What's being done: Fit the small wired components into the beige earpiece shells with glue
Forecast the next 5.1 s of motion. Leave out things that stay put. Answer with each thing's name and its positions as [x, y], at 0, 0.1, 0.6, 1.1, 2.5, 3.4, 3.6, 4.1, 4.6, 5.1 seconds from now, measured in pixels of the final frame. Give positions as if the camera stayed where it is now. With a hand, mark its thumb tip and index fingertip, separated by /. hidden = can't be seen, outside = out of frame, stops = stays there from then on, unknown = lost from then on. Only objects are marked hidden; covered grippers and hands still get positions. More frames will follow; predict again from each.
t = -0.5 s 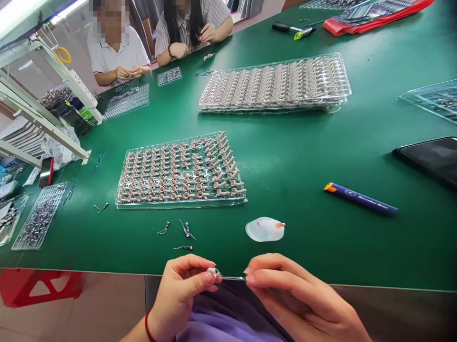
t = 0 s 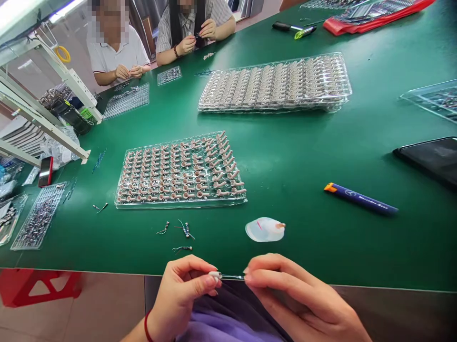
beige earpiece shell: [215, 276] [215, 276] [217, 276] [221, 279] [227, 293] stops
small wired component: [236, 277] [237, 277] [236, 278] [232, 279] [239, 285] [241, 285] [240, 285] [240, 288] [239, 283] [238, 284]
left hand: [219, 280]/[214, 274] [218, 280]/[213, 274] [219, 281]/[214, 277] [221, 283]/[220, 281] [230, 284]/[223, 293] [228, 285]/[223, 294] [227, 287]/[222, 295] [229, 288]/[222, 294] [227, 285]/[224, 295] [228, 285]/[223, 294]
right hand: [258, 286]/[250, 289] [258, 288]/[248, 289] [261, 290]/[248, 290] [250, 286]/[236, 289] [248, 287]/[240, 286] [248, 283]/[242, 287] [251, 285]/[244, 291] [253, 288]/[244, 291] [244, 281]/[241, 286] [246, 286]/[238, 289]

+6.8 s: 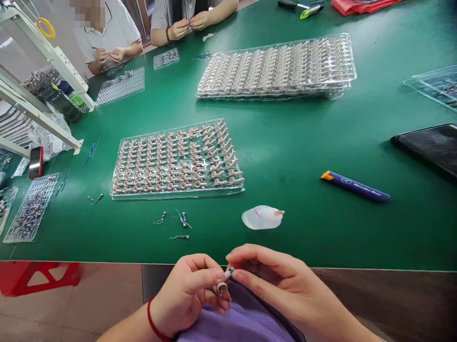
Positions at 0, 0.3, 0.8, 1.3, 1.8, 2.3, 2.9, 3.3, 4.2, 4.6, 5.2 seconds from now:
beige earpiece shell: [224, 283] [228, 283] [230, 285] [231, 285] [220, 271] [205, 246] [206, 247] [205, 247] [207, 256] [207, 281] [209, 276]
small wired component: [231, 271] [233, 275] [234, 281] hidden hidden hidden hidden hidden hidden hidden hidden
translucent glue bottle: [262, 218] [262, 218] [262, 218] [262, 218] [262, 218] [254, 250] [263, 281] [262, 280] [268, 235] [258, 221] [258, 221]
left hand: [227, 271]/[219, 280] [228, 280]/[222, 285] [233, 284]/[232, 290] [235, 288]/[233, 291] [217, 274]/[220, 271] [200, 249]/[207, 249] [201, 249]/[206, 250] [200, 249]/[206, 250] [200, 262]/[208, 256] [210, 278]/[211, 287] [212, 274]/[214, 285]
right hand: [231, 271]/[227, 269] [233, 272]/[230, 279] [233, 278]/[232, 286] [233, 284]/[232, 289] [268, 255]/[279, 245] [250, 257]/[243, 231] [260, 289]/[252, 262] [260, 287]/[251, 261] [263, 249]/[265, 226] [256, 257]/[261, 248] [220, 274]/[213, 277]

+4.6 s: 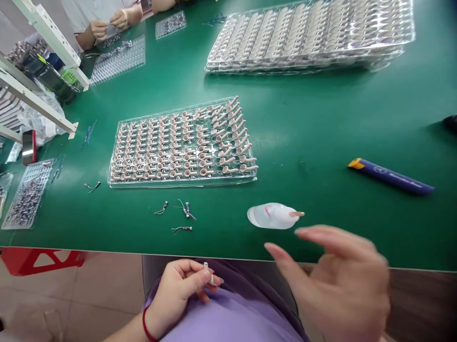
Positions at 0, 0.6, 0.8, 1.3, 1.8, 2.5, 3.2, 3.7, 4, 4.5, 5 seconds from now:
beige earpiece shell: [208, 273] [211, 268] [211, 268] [211, 267] [211, 265] [216, 270] [199, 216] [192, 118] [195, 118] hidden hidden
left hand: [212, 270]/[212, 278] [214, 266]/[215, 276] [213, 265]/[215, 275] [214, 264]/[216, 273] [213, 264]/[215, 271] [219, 274]/[218, 272] [206, 220]/[203, 218] [192, 119]/[195, 121] [191, 125]/[195, 127] [186, 129]/[189, 133] [194, 129]/[193, 135]
right hand: [264, 251]/[272, 243] [224, 267]/[215, 269] [222, 267]/[215, 270] [224, 267]/[216, 270] [225, 267]/[217, 269] [233, 279]/[226, 285] [255, 257]/[251, 263] unknown

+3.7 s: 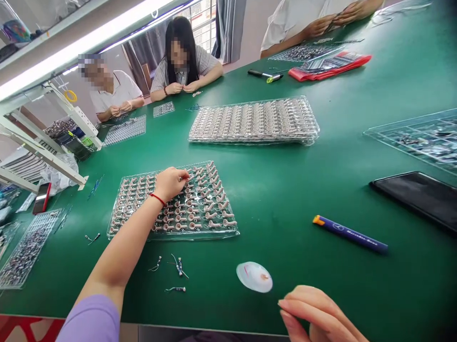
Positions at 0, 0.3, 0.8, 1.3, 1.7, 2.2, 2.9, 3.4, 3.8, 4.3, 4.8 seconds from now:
beige earpiece shell: hidden hidden hidden [190, 188] [177, 228] [199, 311] [190, 311] [196, 323] [200, 327] [201, 329] [206, 333]
small wired component: [180, 264] [180, 264] [180, 264] [180, 271] [182, 294] [192, 322] [199, 327] [200, 335] [200, 333] [200, 334] [202, 336]
left hand: [187, 179]/[190, 180] [186, 184]/[190, 185] [182, 188]/[184, 190] [189, 186]/[189, 191] [180, 230]/[179, 232] [206, 322]/[200, 313] [191, 318]/[189, 319] [200, 329]/[198, 314] [205, 338]/[199, 323] [207, 341]/[200, 325] outside/[208, 334]

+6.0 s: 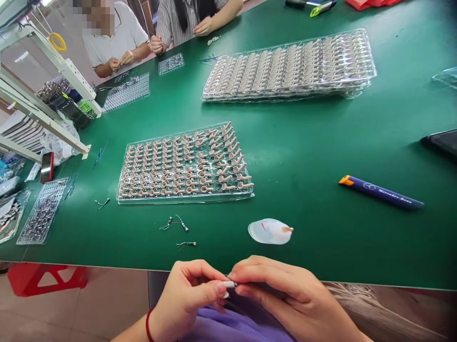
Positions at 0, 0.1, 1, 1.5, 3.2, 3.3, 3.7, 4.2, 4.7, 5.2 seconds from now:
beige earpiece shell: [228, 286] [228, 286] [211, 252] [211, 245] [222, 295] [221, 290] [225, 285] [226, 284] [228, 294] [222, 282]
translucent glue bottle: [270, 231] [270, 231] [270, 231] [271, 276] [271, 236] stops
left hand: [229, 288]/[227, 288] [231, 289]/[229, 288] [203, 259]/[214, 252] [201, 254]/[215, 245] [227, 298]/[227, 304] [224, 290]/[226, 298] [229, 283]/[234, 290] [230, 283]/[234, 294] [232, 302]/[227, 297] [229, 296]/[224, 290]
right hand: [240, 282]/[232, 287] [240, 283]/[232, 287] [268, 248]/[302, 222] [268, 282]/[265, 258] [268, 249]/[290, 220] [271, 263]/[296, 250] [242, 285]/[230, 285] [241, 285]/[230, 286] [246, 289]/[237, 292] [242, 276]/[232, 275]

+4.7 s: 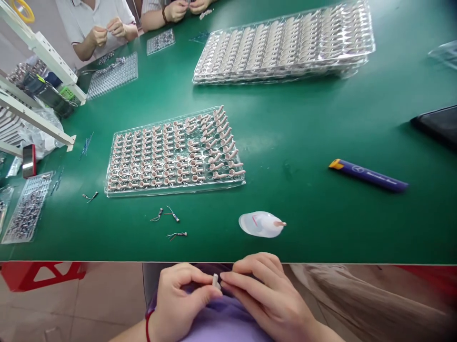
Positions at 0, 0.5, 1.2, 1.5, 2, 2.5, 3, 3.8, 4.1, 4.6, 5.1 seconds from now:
beige earpiece shell: [216, 282] [210, 272] [180, 137] [186, 132] hidden hidden hidden hidden hidden hidden hidden
beige earpiece shell: hidden hidden hidden hidden [188, 143] [180, 190] [190, 256] [186, 255] [191, 263] stops
small wired component: [179, 235] [179, 235] [184, 235] [184, 229] [187, 228] [197, 240] [196, 258] [211, 260] stops
left hand: [220, 290]/[216, 285] [216, 286]/[212, 280] [181, 137]/[184, 137] [184, 135]/[187, 137] [188, 143]/[185, 150] [178, 193]/[183, 187] [197, 263]/[193, 256] [191, 263]/[186, 243] [204, 273]/[191, 262] [202, 274]/[192, 262] [204, 273]/[194, 265]
right hand: [234, 276]/[224, 280] [230, 264]/[220, 264] [198, 235]/[189, 239] [199, 234]/[191, 237] [200, 234]/[195, 235] [210, 248]/[209, 248] [203, 265]/[202, 263] [231, 264]/[223, 268] [233, 266]/[224, 274] [234, 264]/[223, 272] [236, 267]/[219, 273]

